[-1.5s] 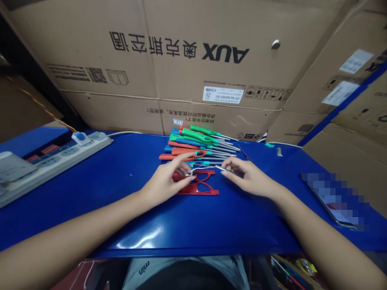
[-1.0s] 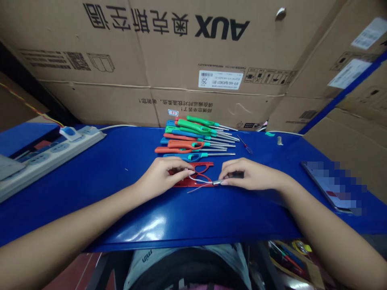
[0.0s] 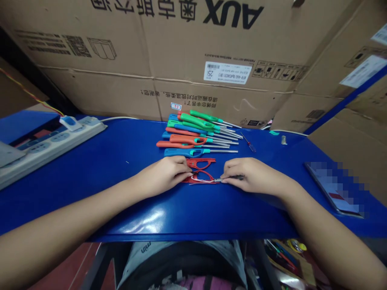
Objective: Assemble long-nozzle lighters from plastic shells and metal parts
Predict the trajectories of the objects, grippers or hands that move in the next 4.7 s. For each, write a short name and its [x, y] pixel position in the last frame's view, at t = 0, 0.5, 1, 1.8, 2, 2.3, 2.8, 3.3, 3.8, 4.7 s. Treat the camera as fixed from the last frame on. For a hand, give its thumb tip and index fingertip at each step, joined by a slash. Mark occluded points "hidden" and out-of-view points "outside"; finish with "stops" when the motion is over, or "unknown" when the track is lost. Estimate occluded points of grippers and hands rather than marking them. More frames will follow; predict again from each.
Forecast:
metal nozzle tube with wires: [226, 179] [220, 181] [219, 181] [219, 180] [223, 180] [242, 176] [225, 177] [226, 177] [222, 179] [220, 179]
left hand: [190, 174]/[194, 175] [192, 173]/[194, 175] [192, 172]/[194, 174] [187, 182]/[194, 171] [182, 181]/[191, 172] [188, 183]/[190, 181] [181, 186]/[195, 177] [186, 188]/[195, 184] [186, 184]/[193, 183] [185, 190]/[194, 187]
right hand: [225, 181]/[223, 184] [226, 181]/[231, 188] [226, 181]/[230, 188] [224, 180]/[226, 185] [219, 184]/[217, 181] [202, 185]/[200, 182] [208, 180]/[211, 181] [210, 182]/[206, 180] [208, 180]/[205, 183] [208, 184]/[208, 185]

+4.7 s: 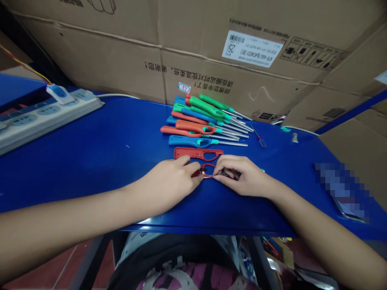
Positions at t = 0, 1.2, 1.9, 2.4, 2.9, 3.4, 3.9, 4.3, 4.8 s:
red lighter shell base half: [201, 172] [211, 174] [203, 175] [199, 175] [198, 176] [203, 179] [201, 177] [196, 174] [195, 174]
metal nozzle tube with wires: [230, 173] [248, 175] [248, 175] [248, 175] [248, 175] [248, 175] [248, 175] [248, 175] hidden
teal plastic trigger: [285, 129] [286, 129] [218, 167] [212, 171] [210, 172] [213, 174] stops
small silvery igniter part: [295, 138] [295, 138] [295, 138] [295, 138] [295, 138] [295, 138] [297, 137] [241, 140] [199, 151]
left hand: [191, 181]/[199, 178] [191, 180]/[208, 176] [197, 178]/[206, 172] [196, 180]/[205, 172] [196, 180]/[205, 171] [199, 180]/[214, 168] [189, 180]/[199, 168] [207, 173]/[213, 139] [199, 150]/[195, 161]
right hand: [217, 177]/[216, 179] [284, 131]/[287, 128] [224, 170]/[223, 172] [217, 174]/[219, 177] [220, 177]/[219, 182] [219, 176]/[217, 175] [294, 134]/[297, 139] [241, 141]/[243, 141] [211, 186]/[209, 176]

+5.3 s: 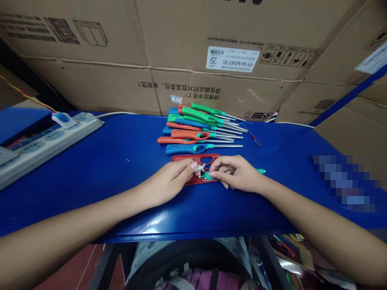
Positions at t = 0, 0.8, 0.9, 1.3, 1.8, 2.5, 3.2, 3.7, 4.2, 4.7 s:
red lighter shell base half: [194, 180] [194, 180] [194, 180] [194, 180] [194, 180] [194, 180] [194, 180] [203, 176] [202, 178] [199, 179]
small silvery igniter part: [199, 168] [203, 173] [203, 173] [204, 173] [204, 174] [204, 174] [205, 174] [202, 177] stops
left hand: [199, 165]/[194, 179] [204, 171]/[203, 178] [204, 171]/[203, 178] [205, 172]/[202, 180] [205, 173]/[203, 181] [205, 172]/[205, 183] [206, 172]/[198, 187] [200, 177]/[202, 174] [198, 179]/[196, 179] [197, 182]/[201, 180]
right hand: [209, 175]/[211, 176] [211, 173]/[208, 173] [211, 173]/[208, 173] [210, 173]/[208, 174] [209, 172]/[208, 174] [207, 175]/[210, 177] [207, 173]/[212, 175] [216, 153]/[217, 161] [213, 156]/[217, 165] [207, 174]/[205, 163]

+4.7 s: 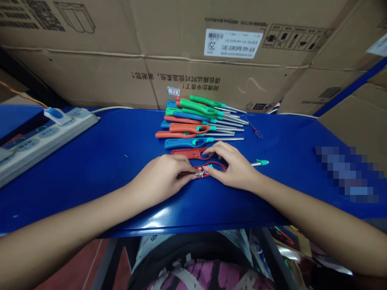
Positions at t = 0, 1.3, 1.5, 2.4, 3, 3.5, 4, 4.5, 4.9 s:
red lighter shell base half: [199, 173] [196, 173] [194, 172] [205, 170] [204, 170] [201, 172] [204, 174] [204, 175] [203, 166]
red lighter shell cover half: [193, 153] [193, 153] [193, 153] [193, 153] [193, 153] [202, 151] [204, 168] [204, 170] [203, 162]
metal nozzle tube with wires: [253, 164] [228, 171] [224, 172] hidden hidden [237, 168] hidden hidden hidden
teal nozzle collar: [263, 163] hidden hidden hidden hidden hidden hidden hidden [272, 158]
left hand: [197, 176]/[201, 175] [196, 177]/[195, 177] [198, 178]/[198, 170] [197, 179]/[216, 174] [195, 180]/[213, 174] [194, 162]/[202, 148] [199, 177]/[199, 169] [195, 178]/[193, 173] [199, 170]/[195, 167]
right hand: [207, 168]/[204, 157] [218, 173]/[215, 171] [218, 177]/[215, 174] [222, 170]/[220, 172] [222, 165]/[216, 167] [219, 149]/[221, 147] [217, 174]/[209, 161] [214, 178]/[207, 164] [216, 168]/[211, 163]

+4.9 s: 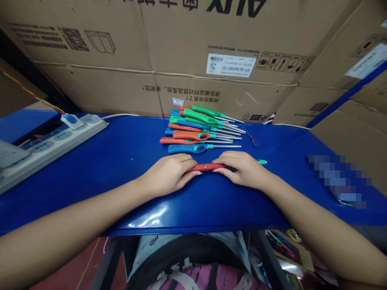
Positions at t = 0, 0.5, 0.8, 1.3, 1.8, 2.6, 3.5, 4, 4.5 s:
red lighter shell base half: [203, 169] [203, 160] [199, 166] [205, 164] [195, 154] [198, 163] [201, 171] [202, 174] [207, 181]
red lighter shell cover half: [203, 166] [203, 157] [199, 162] [205, 160] [195, 152] [198, 159] [201, 167] [202, 170] [206, 178]
metal nozzle tube with wires: hidden hidden hidden hidden [226, 147] hidden [247, 170] [248, 170] hidden
teal nozzle collar: [262, 162] [264, 159] [265, 158] [267, 155] [241, 145] [220, 160] [227, 168] [229, 170] hidden
teal plastic trigger: [213, 169] [213, 167] [214, 166] [212, 160] hidden hidden [210, 170] [213, 172] [215, 178]
small dark part with red wire: [254, 142] [254, 142] [254, 142] [254, 142] [254, 142] [254, 142] [255, 134] [256, 130] [158, 137]
left hand: [200, 173]/[196, 171] [195, 164]/[198, 155] [197, 171]/[199, 158] [199, 170]/[201, 159] [191, 160]/[191, 157] [196, 168]/[197, 162] [195, 174]/[196, 161] [193, 177]/[199, 167] [195, 187]/[202, 179]
right hand: [215, 172]/[211, 168] [219, 163]/[218, 159] [221, 165]/[216, 162] [224, 161]/[220, 161] [237, 147]/[235, 136] [220, 163]/[218, 159] [238, 154]/[239, 153] [253, 131]/[255, 133] [147, 141]/[161, 144]

